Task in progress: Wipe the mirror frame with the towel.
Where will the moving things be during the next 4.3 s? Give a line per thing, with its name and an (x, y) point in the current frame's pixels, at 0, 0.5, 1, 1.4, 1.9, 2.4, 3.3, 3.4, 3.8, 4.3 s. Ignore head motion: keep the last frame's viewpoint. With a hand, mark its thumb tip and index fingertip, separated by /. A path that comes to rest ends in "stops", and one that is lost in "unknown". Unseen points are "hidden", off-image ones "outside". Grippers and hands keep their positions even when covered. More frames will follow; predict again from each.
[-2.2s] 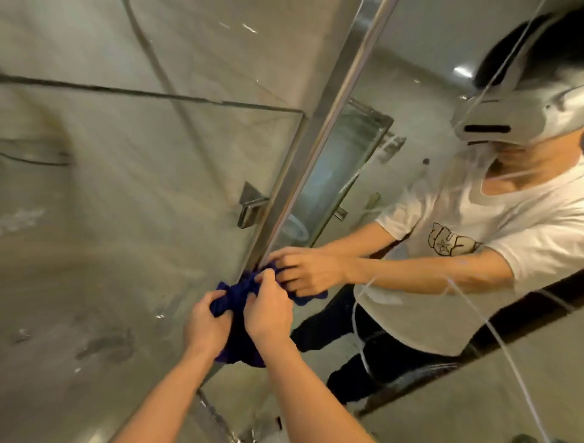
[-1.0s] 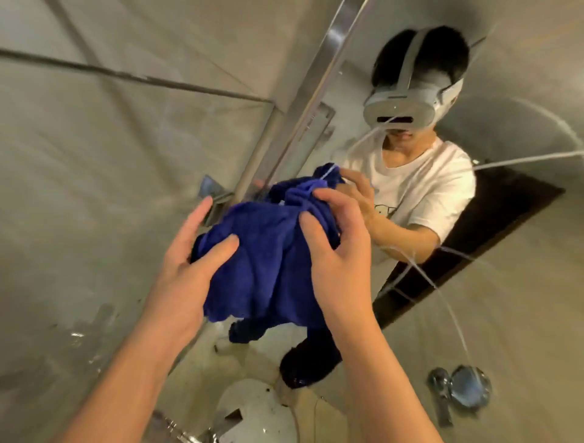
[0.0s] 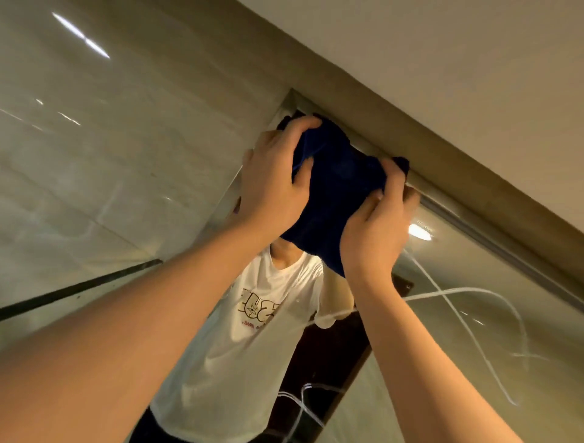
blue towel: (333, 192) (324, 191) (317, 190) (319, 193) (347, 212) (361, 221) (546, 348) (540, 342) (446, 272) (441, 277)
left hand: (308, 159)/(316, 122) (306, 145)/(304, 127) (299, 136)/(298, 140) (312, 156)/(307, 133) (348, 179)/(348, 157) (371, 196)/(361, 167) (564, 337)/(561, 305) (553, 327)/(553, 295) (454, 253)/(448, 225) (443, 254)/(439, 227)
right hand: (380, 192)/(385, 156) (375, 178)/(389, 168) (355, 159)/(361, 158) (359, 180)/(365, 172) (383, 187)/(383, 193) (395, 204)/(401, 204) outside outside (485, 263)/(489, 257) (485, 267)/(482, 258)

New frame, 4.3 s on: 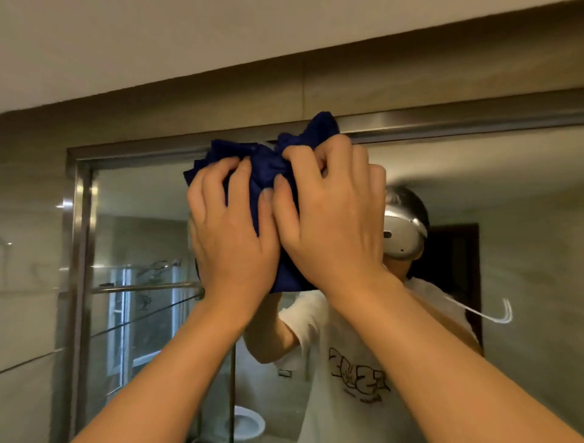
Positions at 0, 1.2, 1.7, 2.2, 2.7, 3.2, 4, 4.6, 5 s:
blue towel: (272, 215) outside outside outside outside outside outside outside outside
left hand: (260, 189)/(245, 164) outside outside outside outside outside outside outside outside
right hand: (286, 172)/(293, 164) outside outside outside outside outside outside outside outside

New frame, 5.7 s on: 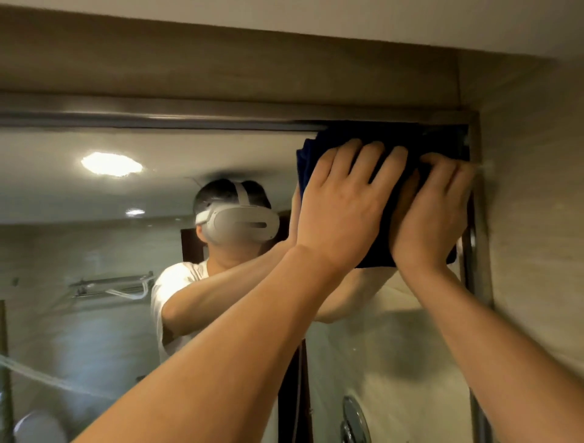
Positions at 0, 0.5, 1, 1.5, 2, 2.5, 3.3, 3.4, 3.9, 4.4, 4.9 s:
blue towel: (385, 194) (113, 214) (255, 206) outside outside outside outside outside outside (143, 297) (270, 314)
left hand: (379, 179)/(383, 151) (93, 188)/(90, 162) (238, 188)/(245, 156) outside outside outside outside outside outside (117, 287)/(121, 245) (251, 300)/(253, 265)
right hand: (413, 184)/(427, 162) (158, 167)/(163, 170) (281, 166)/(298, 168) outside outside outside outside outside outside/(49, 255) (169, 264)/(194, 246) (293, 280)/(311, 264)

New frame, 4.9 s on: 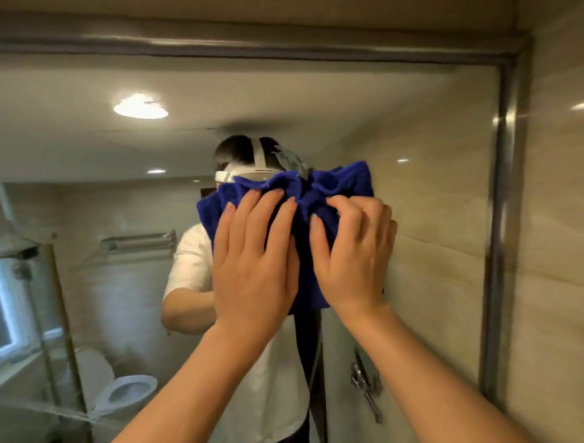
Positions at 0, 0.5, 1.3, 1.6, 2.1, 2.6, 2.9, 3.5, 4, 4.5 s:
blue towel: (297, 239) (442, 215) (56, 173) outside outside outside outside (292, 310) (442, 293) (387, 308)
left hand: (279, 227)/(281, 195) (433, 206)/(440, 178) (24, 162)/(17, 115) outside outside outside outside (277, 312)/(281, 281) (431, 294)/(435, 268) (371, 312)/(380, 284)
right hand: (319, 209)/(336, 195) (472, 193)/(485, 184) (62, 130)/(94, 123) outside outside outside (1, 318)/(17, 301) (318, 295)/(333, 279) (476, 283)/(481, 269) (421, 300)/(428, 287)

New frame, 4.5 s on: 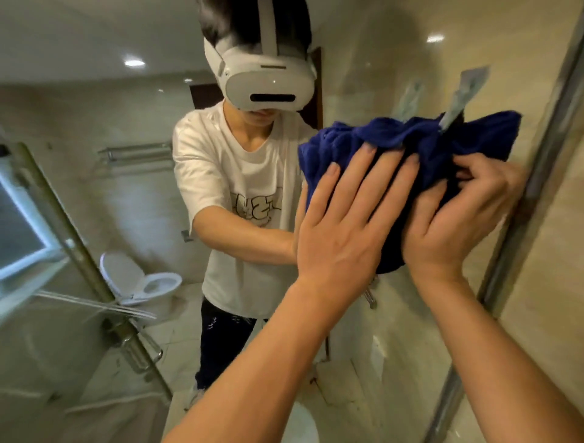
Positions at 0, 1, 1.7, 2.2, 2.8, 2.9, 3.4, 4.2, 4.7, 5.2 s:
blue towel: (401, 187) outside outside outside outside outside outside outside (99, 289) (325, 265)
left hand: (380, 193)/(397, 155) outside outside outside outside outside outside outside (92, 290)/(88, 299) (316, 272)/(323, 278)
right hand: (449, 177)/(461, 159) outside/(4, 263) outside outside outside outside outside outside (126, 285)/(151, 281) (356, 257)/(360, 247)

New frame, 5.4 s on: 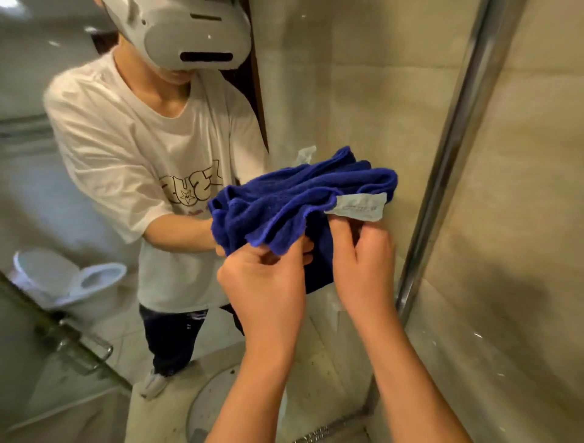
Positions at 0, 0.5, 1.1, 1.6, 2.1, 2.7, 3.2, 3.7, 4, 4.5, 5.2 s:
blue towel: (304, 215) (369, 221) (389, 185) (381, 185) (370, 267) (161, 313) (137, 322) outside outside outside outside
left hand: (297, 227)/(307, 231) (366, 232)/(365, 243) (389, 186)/(396, 206) (374, 188)/(380, 206) (365, 278)/(371, 285) (151, 339)/(161, 341) (121, 344)/(121, 350) outside outside outside outside
right hand: (337, 210)/(335, 199) (396, 220)/(391, 207) (409, 187)/(418, 180) (404, 175)/(414, 182) (383, 265)/(392, 253) (198, 317)/(196, 310) (169, 321)/(173, 323) outside outside outside outside

